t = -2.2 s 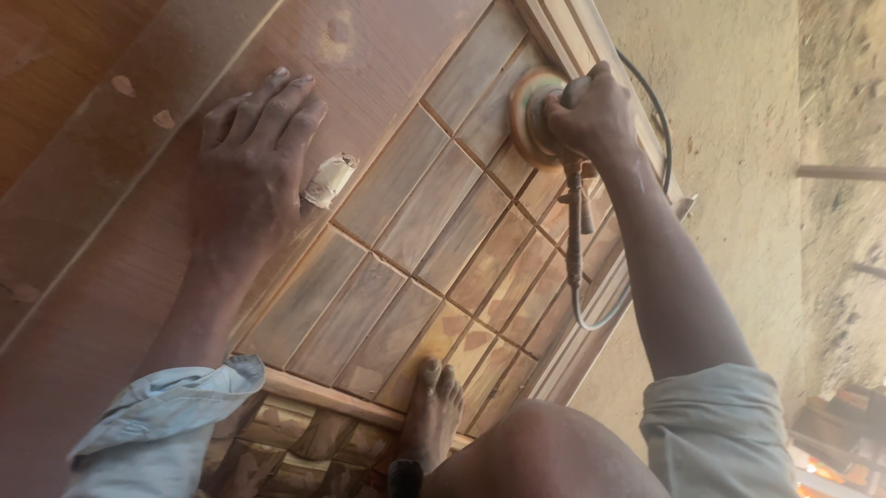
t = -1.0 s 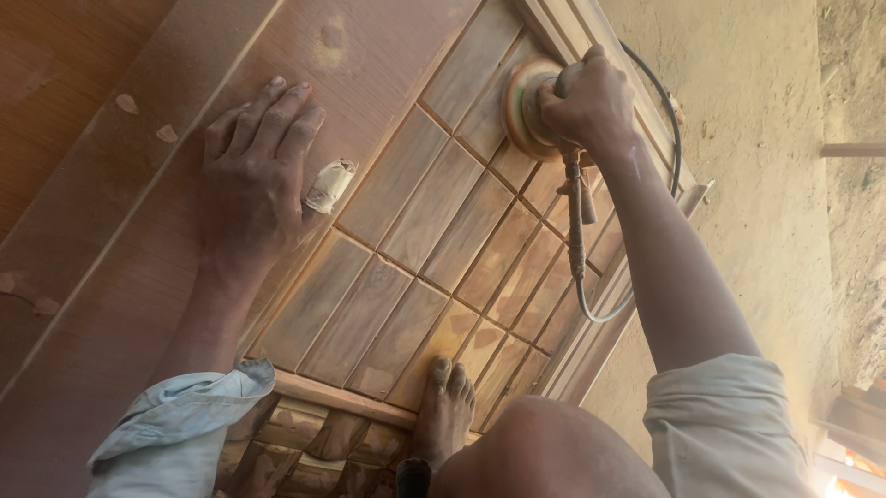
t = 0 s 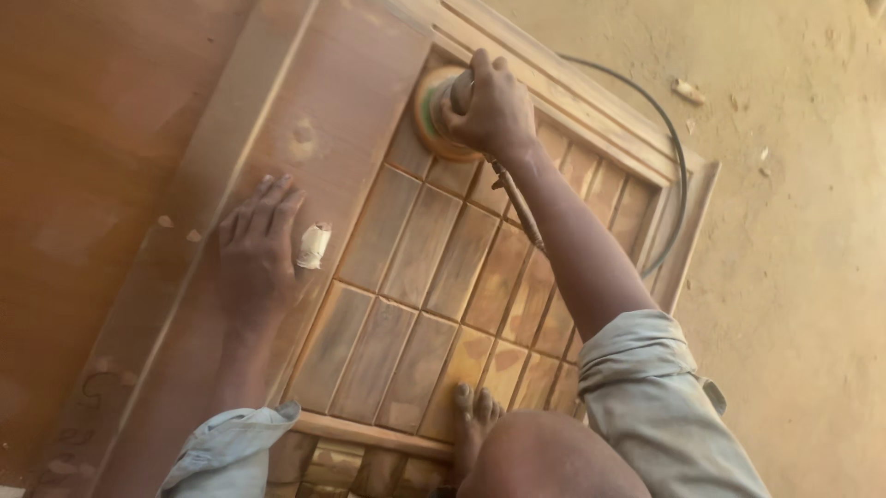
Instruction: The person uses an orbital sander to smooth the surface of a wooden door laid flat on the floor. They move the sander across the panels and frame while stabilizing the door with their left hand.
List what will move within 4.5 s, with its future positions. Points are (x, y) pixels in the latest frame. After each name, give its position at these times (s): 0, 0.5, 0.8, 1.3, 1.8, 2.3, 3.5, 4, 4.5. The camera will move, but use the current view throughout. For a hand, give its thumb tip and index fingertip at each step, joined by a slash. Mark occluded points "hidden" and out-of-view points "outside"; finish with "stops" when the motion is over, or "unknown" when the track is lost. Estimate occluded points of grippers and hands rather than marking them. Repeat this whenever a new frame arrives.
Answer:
orbital sander with orange pad and hose: (454, 109) (369, 338) (370, 371) (396, 345) (452, 269) (446, 134) (453, 137) (466, 142) (435, 128)
left hand: (319, 233)/(298, 191) (315, 233)/(296, 191) (391, 237)/(374, 190) (487, 160)/(480, 107) (463, 217)/(456, 189) (447, 173)/(442, 111) (446, 166)/(461, 119) (458, 168)/(473, 119) (433, 152)/(443, 101)
right hand: (442, 104)/(472, 70) (358, 371)/(348, 325) (360, 408)/(355, 379) (373, 377)/(382, 358) (428, 269)/(446, 222) (631, 208)/(657, 197) (598, 221)/(641, 211) (599, 223)/(639, 213) (598, 231)/(636, 214)

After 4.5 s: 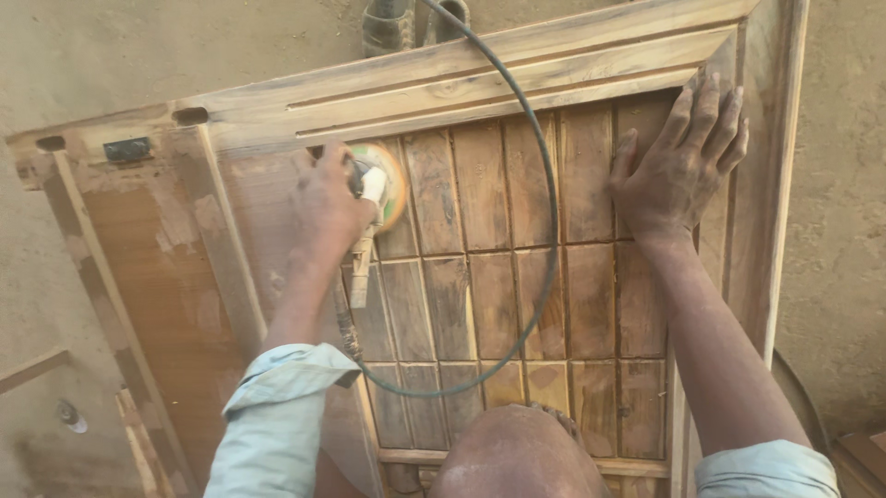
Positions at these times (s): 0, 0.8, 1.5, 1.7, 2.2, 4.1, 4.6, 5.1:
orbital sander with orange pad and hose: (360, 187) (384, 185) (381, 190) (380, 191) (387, 193) (376, 192) (381, 194) (386, 186)
left hand: (372, 210)/(353, 156) (391, 215)/(378, 159) (383, 220)/(371, 166) (382, 222)/(372, 166) (390, 229)/(378, 174) (375, 224)/(367, 170) (380, 226)/(374, 171) (387, 220)/(377, 168)
right hand: (643, 145)/(693, 92) (645, 148)/(694, 94) (639, 163)/(679, 116) (642, 164)/(676, 123) (642, 162)/(687, 120) (642, 172)/(643, 176) unknown

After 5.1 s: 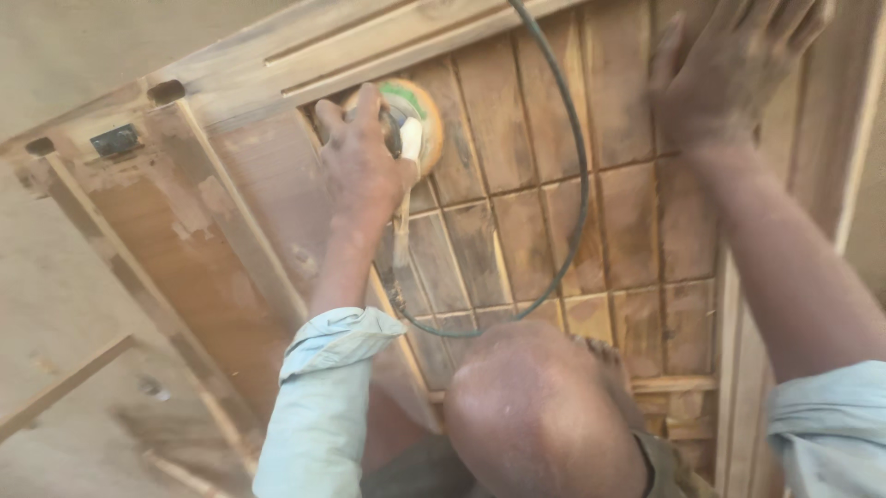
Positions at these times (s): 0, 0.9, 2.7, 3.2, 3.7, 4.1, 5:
orbital sander with orange pad and hose: (393, 129) (473, 288) (504, 315) (494, 315) (510, 335) (517, 351) (504, 349)
left hand: (400, 168)/(379, 110) (470, 288)/(455, 276) (377, 328)/(355, 330) (389, 303)/(358, 314) (376, 297)/(345, 313) (444, 316)/(414, 301) (457, 424)/(457, 413)
right hand: (696, 31)/outside (381, 142)/(364, 63) (527, 332)/(492, 305) (505, 326)/(480, 314) (515, 344)/(493, 324) (517, 356)/(500, 337) (506, 360)/(494, 343)

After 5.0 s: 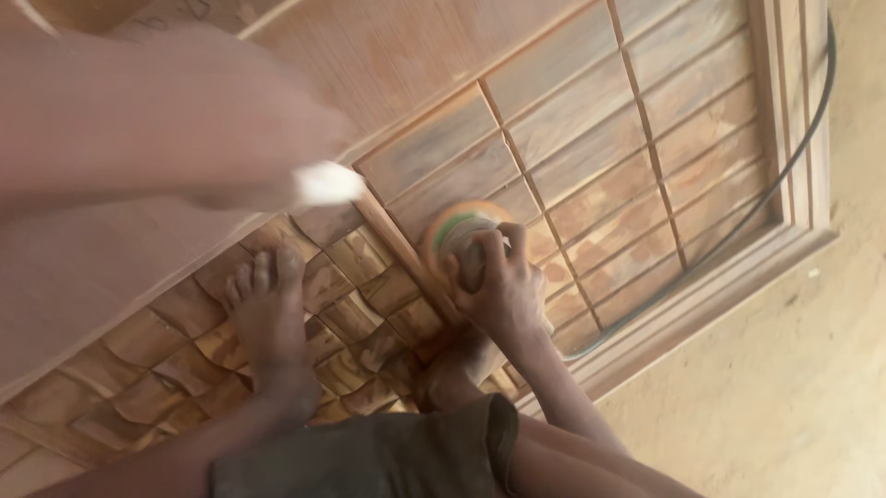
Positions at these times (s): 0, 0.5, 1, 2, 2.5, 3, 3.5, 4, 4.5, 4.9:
orbital sander with orange pad and hose: (473, 252) (468, 255) (457, 244) (470, 270) (443, 285) (474, 269) (482, 256) (467, 269) (566, 204) (521, 237)
left hand: (305, 253)/(277, 245) (202, 239)/(237, 180) (318, 263)/(320, 213) (328, 271)/(341, 211) (361, 255)/(352, 196) (366, 242)/(357, 183) (393, 250)/(394, 191) (392, 253)/(408, 186) (398, 259)/(409, 192) (393, 247)/(398, 184)
right hand: (449, 260)/(477, 239) (447, 261)/(476, 246) (440, 259)/(478, 236) (461, 298)/(467, 260) (442, 306)/(438, 263) (460, 290)/(475, 258) (460, 267)/(491, 235) (445, 279)/(476, 241) (546, 211)/(593, 181) (502, 244)/(544, 210)

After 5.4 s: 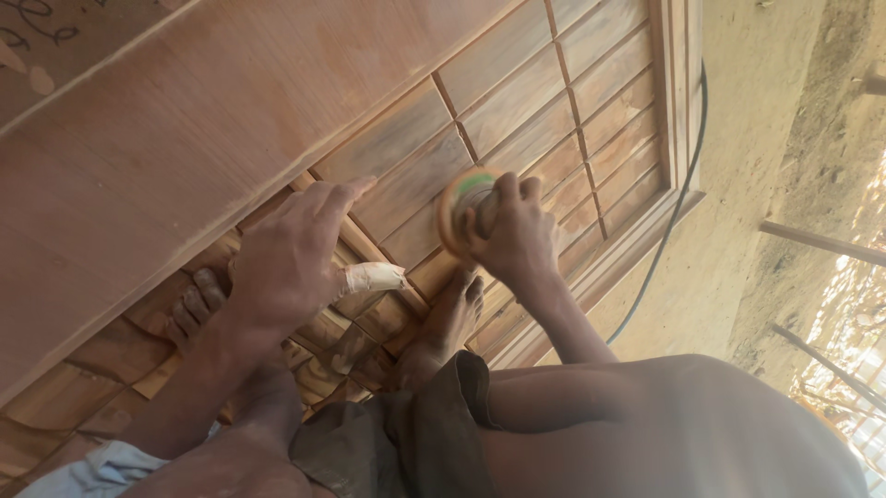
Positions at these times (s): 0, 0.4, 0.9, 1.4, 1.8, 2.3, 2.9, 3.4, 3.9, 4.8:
orbital sander with orange pad and hose: (483, 214) (522, 181) (539, 165) (498, 201) (446, 243) (428, 262) (436, 246) (470, 220) (511, 182) (623, 86)
left hand: (386, 270)/(363, 180) (360, 245)/(360, 181) (363, 246)/(347, 184) (376, 252)/(360, 191) (380, 262)/(371, 189) (370, 259)/(362, 186) (370, 257)/(358, 185) (379, 255)/(370, 192) (378, 266)/(372, 198) (392, 268)/(406, 208)
right hand: (467, 217)/(499, 186) (510, 186)/(543, 157) (534, 165)/(566, 132) (478, 208)/(512, 180) (424, 256)/(453, 222) (408, 278)/(433, 237) (419, 270)/(444, 227) (452, 226)/(487, 195) (501, 185)/(538, 157) (635, 69)/(681, 69)

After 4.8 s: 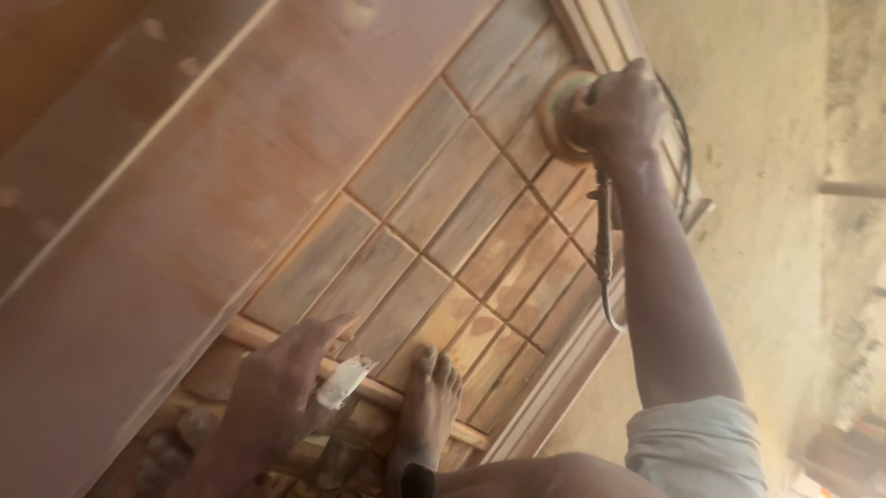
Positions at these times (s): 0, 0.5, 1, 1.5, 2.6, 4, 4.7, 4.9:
orbital sander with orange pad and hose: (577, 115) (589, 110) (590, 112) (588, 110) (592, 109) (579, 125) (595, 108) (587, 124)
left hand: (346, 378)/(349, 314) (346, 361)/(346, 293) (335, 354)/(332, 291) (328, 355)/(324, 288) (326, 348)/(318, 282) (314, 349)/(308, 285) stops
right hand: (584, 97)/(636, 83) (587, 90)/(638, 68) (589, 89)/(643, 70) (588, 93)/(636, 81) (591, 92)/(642, 70) (579, 105)/(638, 80) (594, 85)/(642, 63) (586, 99)/(633, 74)

